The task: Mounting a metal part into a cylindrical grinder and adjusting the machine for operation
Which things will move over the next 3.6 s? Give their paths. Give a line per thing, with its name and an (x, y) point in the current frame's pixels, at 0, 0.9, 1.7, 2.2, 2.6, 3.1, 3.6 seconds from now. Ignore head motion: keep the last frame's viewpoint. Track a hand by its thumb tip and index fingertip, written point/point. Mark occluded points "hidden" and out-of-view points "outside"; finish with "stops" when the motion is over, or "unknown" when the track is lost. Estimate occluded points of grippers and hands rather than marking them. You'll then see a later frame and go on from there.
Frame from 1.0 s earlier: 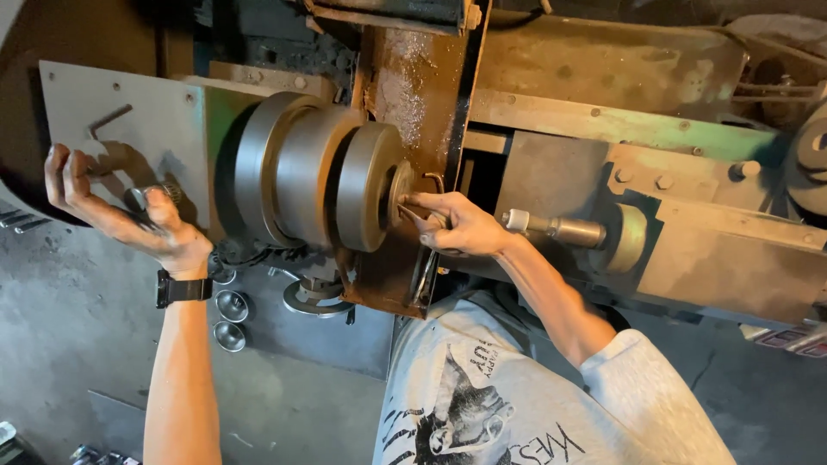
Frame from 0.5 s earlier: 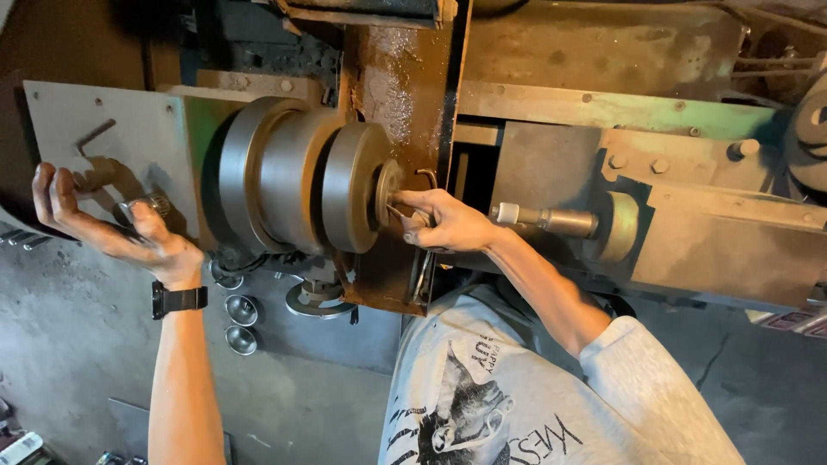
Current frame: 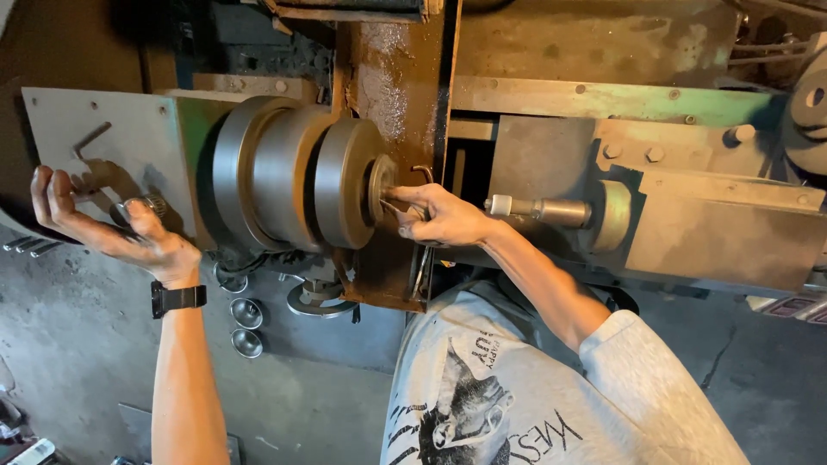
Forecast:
thin metal hand tool: (395, 211) (398, 209) (496, 257) (793, 350) (800, 315) (595, 334) (406, 352)
olive-brown cloth rag: hidden hidden hidden hidden hidden (233, 255) (209, 393)
left hand: (129, 209)/(53, 177) (126, 216)/(55, 176) (124, 229)/(55, 197) unknown
right hand: (403, 233)/(368, 204) (405, 231)/(372, 208) (501, 277)/(496, 251) (793, 363)/(793, 369) (790, 326)/(796, 327) (711, 305)/(722, 297) (418, 360)/(412, 335)

